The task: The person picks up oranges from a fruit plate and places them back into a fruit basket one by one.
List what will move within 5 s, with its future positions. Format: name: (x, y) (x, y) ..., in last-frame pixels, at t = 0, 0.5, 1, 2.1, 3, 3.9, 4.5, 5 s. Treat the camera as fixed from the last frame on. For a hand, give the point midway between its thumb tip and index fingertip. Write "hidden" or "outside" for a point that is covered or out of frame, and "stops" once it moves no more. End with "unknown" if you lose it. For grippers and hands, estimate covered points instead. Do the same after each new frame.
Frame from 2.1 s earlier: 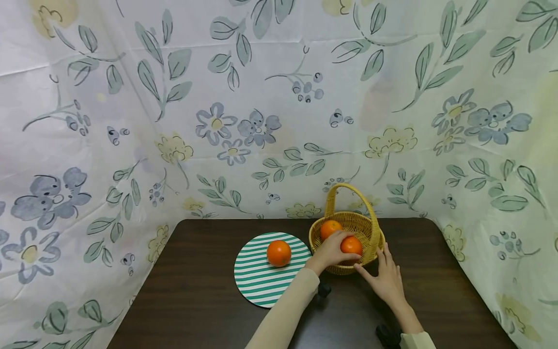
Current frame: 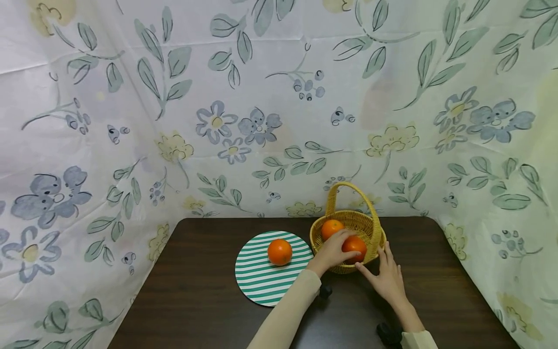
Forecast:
left hand: (359, 244) (353, 243) (346, 243) (333, 243) (317, 245) (300, 246) (292, 247) (288, 249)

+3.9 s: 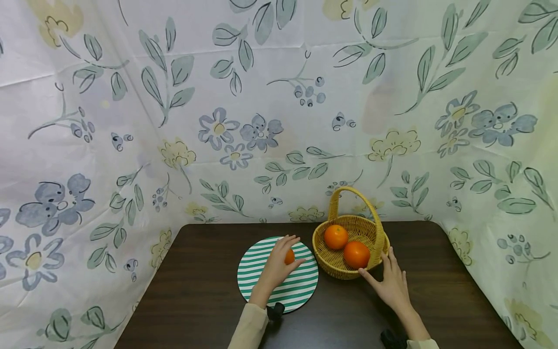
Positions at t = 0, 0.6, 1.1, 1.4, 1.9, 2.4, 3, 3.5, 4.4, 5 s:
orange: (283, 256) (283, 256) (283, 256) (283, 256) (282, 257) (281, 258) (282, 258) (289, 259) (303, 258) (309, 256)
left hand: (303, 251) (295, 253) (290, 255) (288, 257) (285, 257) (284, 257) (285, 257) (291, 258) (305, 258) (311, 256)

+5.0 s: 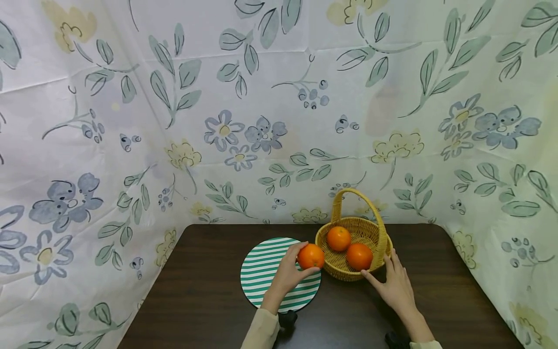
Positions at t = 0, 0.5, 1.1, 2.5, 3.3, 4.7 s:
orange: (311, 257) (316, 255) (320, 252) (329, 249) (334, 249) (336, 251)
left hand: (314, 257) (319, 255) (323, 252) (332, 247) (338, 247) (340, 249)

